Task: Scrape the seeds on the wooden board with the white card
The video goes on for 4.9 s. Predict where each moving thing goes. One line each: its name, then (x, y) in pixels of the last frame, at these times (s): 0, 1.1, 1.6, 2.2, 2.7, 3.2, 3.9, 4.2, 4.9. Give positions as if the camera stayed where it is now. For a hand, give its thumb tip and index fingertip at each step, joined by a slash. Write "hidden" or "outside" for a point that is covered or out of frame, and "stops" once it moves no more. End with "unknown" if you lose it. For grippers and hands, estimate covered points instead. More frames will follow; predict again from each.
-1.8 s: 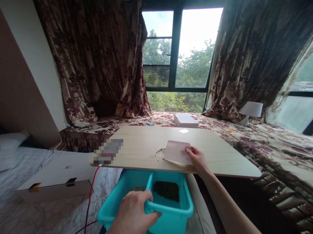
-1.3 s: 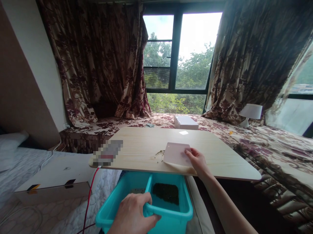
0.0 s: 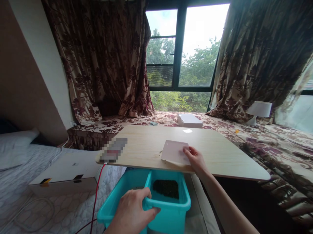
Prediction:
white plastic scraper card: (176, 151) (185, 150) (179, 149) (178, 150) (171, 148) (191, 148) (180, 146) stops
teal two-compartment plastic bin: (147, 195) (149, 194) (148, 196) (149, 196) (148, 194) (164, 195) (170, 199) stops
small pile of seeds: (160, 153) (165, 151) (162, 153) (162, 152) (159, 155) (168, 150) (164, 151) stops
left hand: (152, 205)/(149, 206) (154, 207)/(152, 204) (153, 208)/(151, 206) (153, 207)/(151, 205) (152, 206)/(150, 203) (167, 212)/(165, 206) (177, 225)/(171, 214) (176, 228)/(171, 215) (177, 229)/(172, 215)
right hand: (183, 148)/(182, 147) (191, 148)/(191, 146) (186, 146)/(185, 145) (185, 148)/(184, 145) (177, 146)/(177, 145) (198, 146)/(197, 144) (187, 145)/(186, 143) stops

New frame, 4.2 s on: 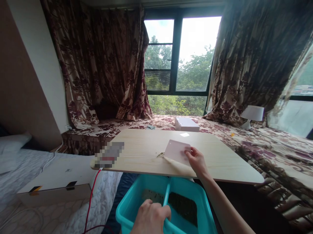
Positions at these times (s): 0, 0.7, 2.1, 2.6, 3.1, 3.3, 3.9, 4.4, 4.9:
white plastic scraper card: (178, 152) (177, 151) (175, 154) (175, 155) (175, 155) (174, 155) (175, 157) (166, 155) (170, 151)
teal two-compartment plastic bin: (165, 205) (165, 206) (163, 207) (148, 205) (144, 204) (143, 205) (138, 201) (130, 200) (132, 200)
left hand: outside/(167, 221) outside/(168, 222) outside/(165, 224) (152, 217)/(149, 214) (148, 214)/(145, 211) (148, 214)/(145, 212) (142, 211)/(139, 211) (135, 208)/(130, 211) (137, 209)/(132, 211)
right hand: (185, 150)/(183, 147) (184, 150)/(183, 147) (182, 151)/(181, 148) (182, 152)/(181, 150) (182, 152)/(181, 150) (182, 151)/(180, 149) (182, 154)/(181, 152) (173, 151)/(173, 150) (178, 149)/(178, 147)

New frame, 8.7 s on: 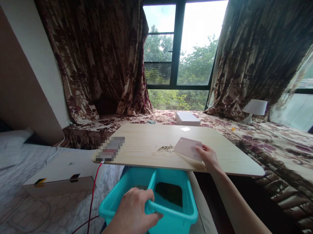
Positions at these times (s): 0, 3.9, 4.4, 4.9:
teal two-compartment plastic bin: (150, 196) hidden hidden (161, 192)

